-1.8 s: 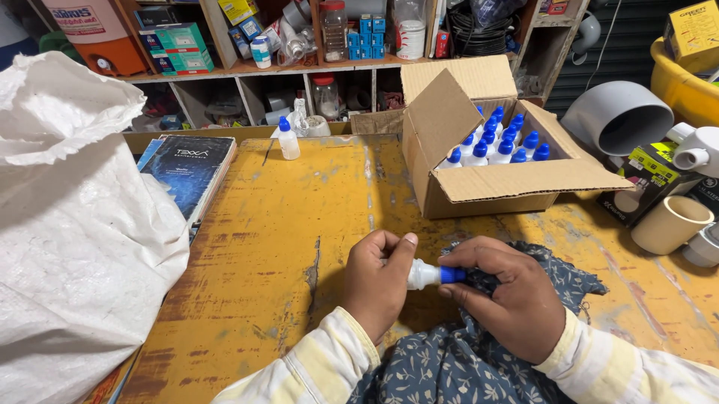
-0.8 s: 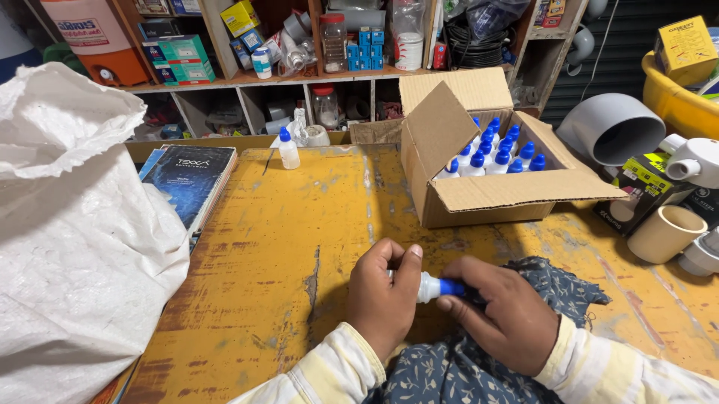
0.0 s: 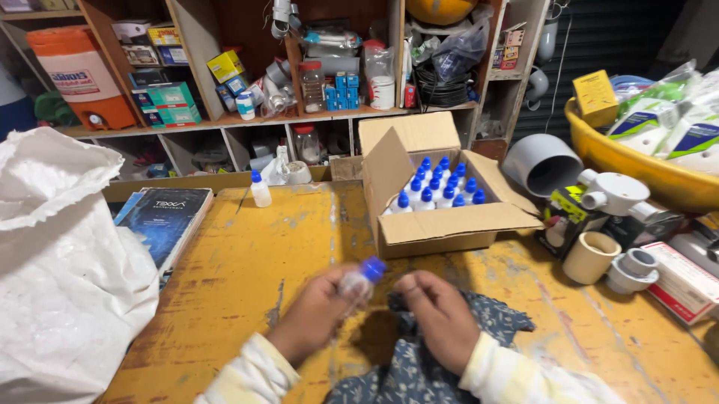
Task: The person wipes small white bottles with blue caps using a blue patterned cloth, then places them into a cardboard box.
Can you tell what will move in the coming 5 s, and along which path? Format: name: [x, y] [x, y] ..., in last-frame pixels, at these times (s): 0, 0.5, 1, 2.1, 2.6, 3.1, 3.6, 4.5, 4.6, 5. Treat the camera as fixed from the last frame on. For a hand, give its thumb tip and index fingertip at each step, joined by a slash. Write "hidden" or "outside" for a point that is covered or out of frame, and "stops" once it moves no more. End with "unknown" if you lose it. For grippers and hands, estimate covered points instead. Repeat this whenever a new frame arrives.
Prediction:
small white dropper bottle: [357, 284] [478, 164] hidden hidden hidden hidden hidden hidden hidden hidden
small white dropper bottle: [261, 193] [261, 193] [261, 193] [257, 232] [343, 302] [316, 297] [327, 295] [342, 278] [351, 281] [381, 314]
blue patterned cloth: [433, 361] [433, 361] [433, 361] [424, 373] [406, 361] [381, 350] [402, 343] [426, 342] [405, 345] [428, 349]
blue bottle cap: [256, 176] [256, 176] [256, 176] [245, 225] [339, 282] [310, 262] [319, 261] [366, 262] [375, 269] hidden
left hand: [362, 289]/[372, 284] [486, 169]/[483, 142] [462, 136]/[456, 125] [266, 231]/[263, 225] [379, 313]/[374, 314] [331, 269]/[330, 273] [337, 258]/[336, 274] [335, 267]/[344, 266] [341, 270]/[350, 271] [398, 297]/[379, 305]
right hand: [407, 283]/[394, 292] [395, 329]/[403, 332] [410, 341]/[418, 338] [396, 302]/[394, 298] [444, 251]/[434, 244] [406, 315]/[421, 327] [444, 251]/[425, 270] [442, 293]/[423, 286] [436, 297]/[422, 281] [412, 303]/[411, 294]

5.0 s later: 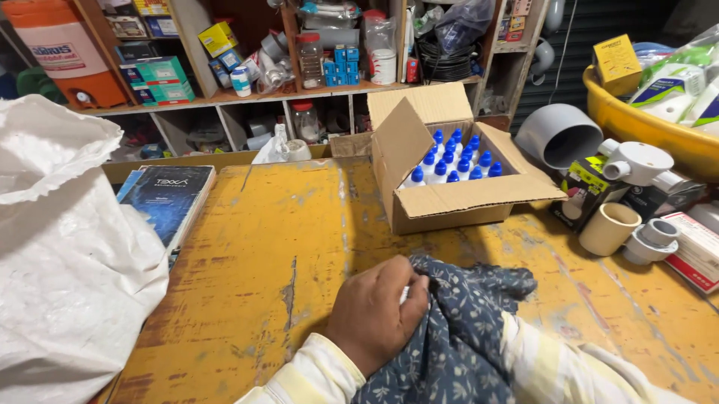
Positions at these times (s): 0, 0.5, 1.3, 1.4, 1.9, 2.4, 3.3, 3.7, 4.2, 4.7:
small white dropper bottle: [404, 294] [392, 276] [391, 280] [391, 275] [400, 266] [407, 285] [396, 289] [398, 291] stops
blue patterned cloth: [455, 331] [458, 328] [443, 326] [438, 327] [449, 321] [452, 333] [456, 338] [462, 332] [466, 331] [460, 330]
blue bottle cap: hidden hidden hidden hidden [428, 246] [414, 253] [408, 266] stops
left hand: [430, 278]/[407, 285] [418, 267]/[405, 270] [381, 258]/[387, 266] [396, 264]/[398, 265] [411, 269]/[404, 238] [410, 274]/[421, 258] [413, 293]/[406, 264] [417, 297]/[408, 264] [419, 300]/[411, 268] [423, 300]/[411, 272]
right hand: [442, 283]/[440, 274] [438, 297]/[430, 266] [438, 297]/[432, 271] [446, 299]/[440, 277] [438, 281]/[429, 263] [435, 267]/[422, 253] [435, 274]/[426, 264] [437, 281]/[428, 265] [439, 275]/[430, 263] [429, 280]/[419, 269]

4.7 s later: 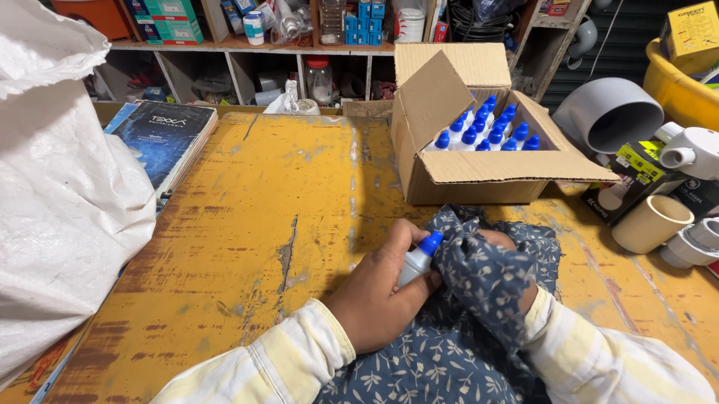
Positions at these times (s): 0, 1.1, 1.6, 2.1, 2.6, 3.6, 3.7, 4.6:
small white dropper bottle: [412, 267] [411, 267] [415, 258] [407, 263] [407, 263] [414, 247] [416, 252] [392, 242]
blue bottle cap: [430, 242] [427, 243] [433, 232] [422, 226] [425, 225] hidden hidden [427, 241]
left hand: [438, 277]/[427, 245] [431, 279]/[420, 248] [435, 264]/[437, 240] [403, 241]/[430, 220] [398, 228]/[419, 222] [434, 246]/[400, 233] [423, 237]/[400, 239] [375, 216]/[381, 237]
right hand: [441, 258]/[431, 246] [446, 264]/[438, 255] [454, 251]/[441, 243] [454, 252]/[440, 244] [457, 256]/[443, 240] [448, 272]/[443, 256] [447, 277]/[439, 259] [471, 252]/[454, 246]

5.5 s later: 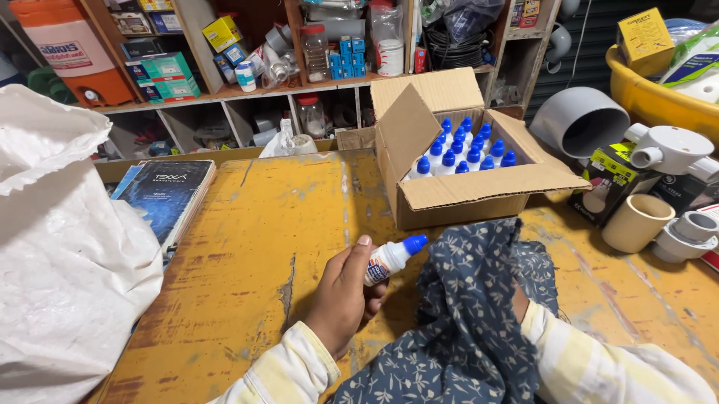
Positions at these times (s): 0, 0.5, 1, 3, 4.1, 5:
small white dropper bottle: [384, 261] [380, 259] [389, 250] [432, 316] [422, 294] [421, 279]
blue patterned cloth: [472, 320] [450, 313] [455, 314] [451, 303] [457, 315] [478, 313]
blue bottle cap: [416, 244] [405, 233] [393, 215] hidden [396, 290] hidden
left hand: [364, 239]/[385, 265] [354, 242]/[381, 256] [372, 250]/[391, 243] [424, 306]/[421, 307] [426, 296]/[409, 282] [389, 268]/[394, 282]
right hand: [468, 277]/[455, 268] [402, 342]/[395, 322] [400, 343]/[400, 322] [449, 282]/[424, 285] [430, 301]/[419, 277] [451, 293]/[442, 281]

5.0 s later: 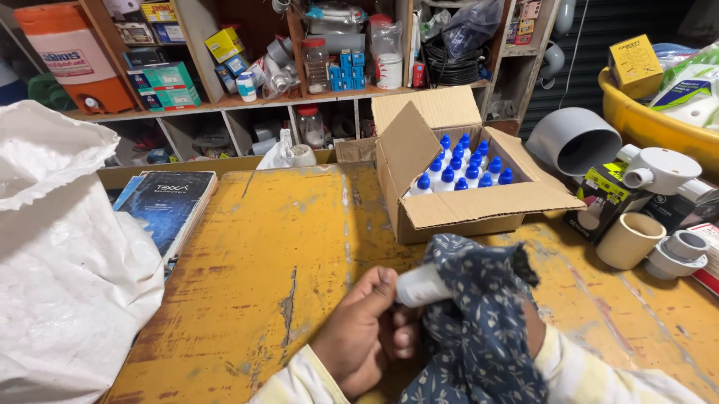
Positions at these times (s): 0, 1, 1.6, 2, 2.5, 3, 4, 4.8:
small white dropper bottle: [422, 286] [412, 293] [424, 320] [383, 299] [385, 325] [377, 328] [372, 319] [394, 304]
blue patterned cloth: [477, 320] [468, 325] [455, 330] [470, 292] [470, 300] [443, 318] [480, 330] [458, 322]
blue bottle cap: hidden [367, 286] [389, 310] [352, 262] hidden hidden [398, 289] [388, 276]
left hand: [393, 276]/[397, 290] [390, 277]/[388, 291] [416, 320]/[400, 308] [383, 284]/[401, 283] [398, 317]/[383, 317] [364, 271]/[377, 320] [375, 279]/[378, 323] [377, 272]/[402, 277]
right hand: [450, 300]/[441, 288] [445, 376]/[440, 375] [440, 294]/[417, 311] [438, 302]/[435, 287] [424, 329]/[415, 301] [432, 349]/[409, 306] [467, 279]/[455, 277] [403, 335]/[392, 311]

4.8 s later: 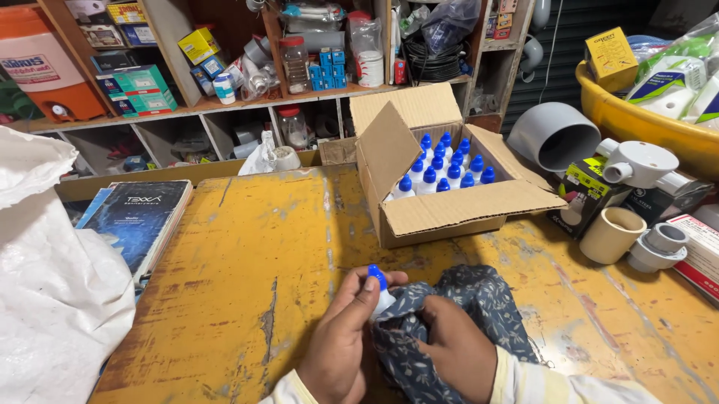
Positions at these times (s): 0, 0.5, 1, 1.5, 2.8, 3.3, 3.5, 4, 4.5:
small white dropper bottle: [384, 305] [385, 301] [380, 283] [396, 318] [384, 305] [373, 302] [359, 285] [352, 291] [371, 299]
blue patterned cloth: [449, 320] [445, 327] [445, 327] [451, 333] [442, 344] [440, 328] [466, 327] [482, 346] [478, 362]
blue bottle cap: [376, 277] [328, 272] hidden hidden hidden [361, 335] [352, 322] [371, 318] [380, 331]
left hand: [365, 274]/[391, 278] [356, 276]/[342, 276] [366, 278]/[388, 295] [410, 320]/[398, 309] [368, 288]/[379, 324] [350, 274]/[382, 297] [329, 264]/[370, 292] [306, 266]/[366, 301] [323, 275]/[382, 292]
right hand: [394, 336]/[383, 312] [402, 339]/[402, 299] [446, 287]/[428, 276] [429, 301]/[409, 299] [441, 300]/[427, 285] [430, 318]/[417, 287] [457, 297]/[441, 284] [433, 329]/[441, 316] [395, 353]/[406, 353]

